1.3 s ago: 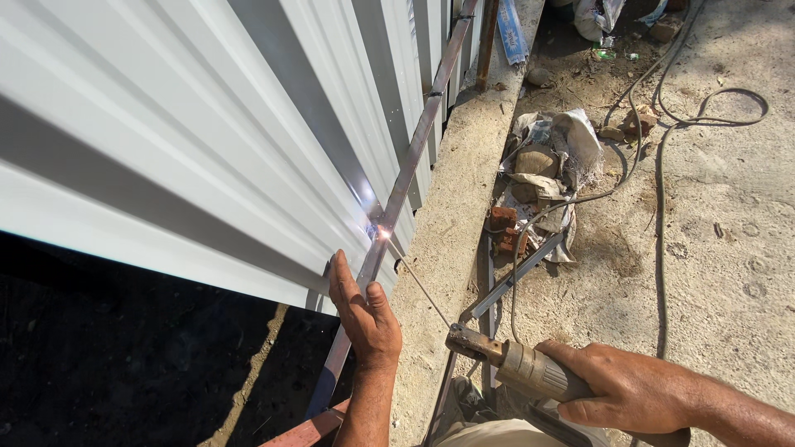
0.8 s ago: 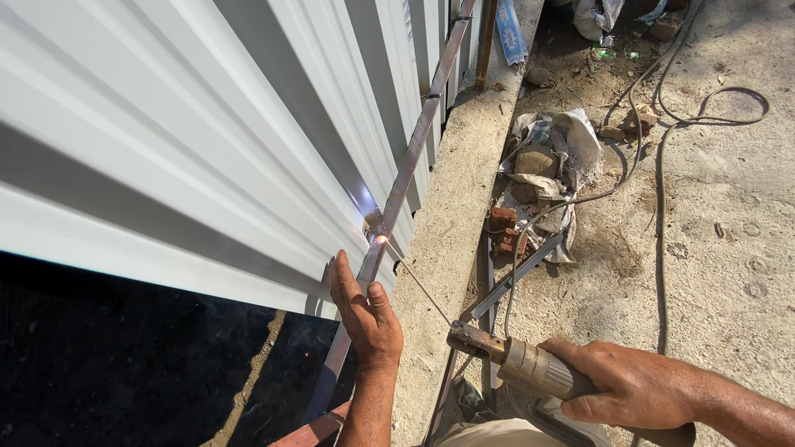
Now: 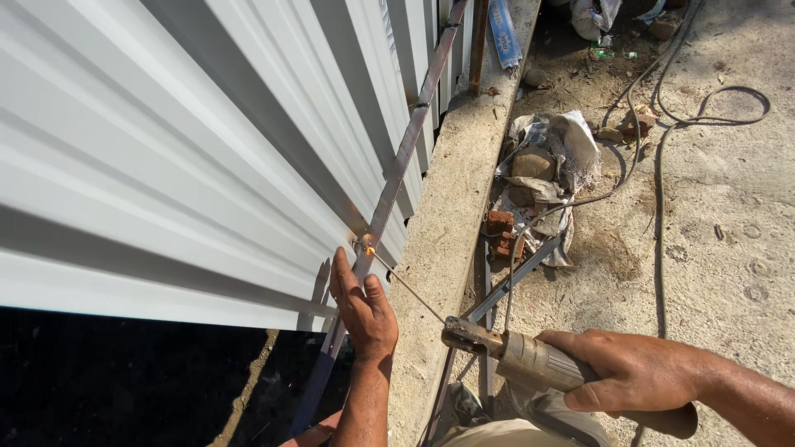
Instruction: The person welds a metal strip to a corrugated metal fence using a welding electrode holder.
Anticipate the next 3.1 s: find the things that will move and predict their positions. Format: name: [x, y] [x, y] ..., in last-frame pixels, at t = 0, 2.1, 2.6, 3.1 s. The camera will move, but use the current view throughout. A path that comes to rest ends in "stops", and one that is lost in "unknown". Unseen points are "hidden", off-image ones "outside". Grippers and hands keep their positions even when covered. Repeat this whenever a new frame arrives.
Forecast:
welding electrode holder with rod: [530, 360] hidden hidden [578, 100]

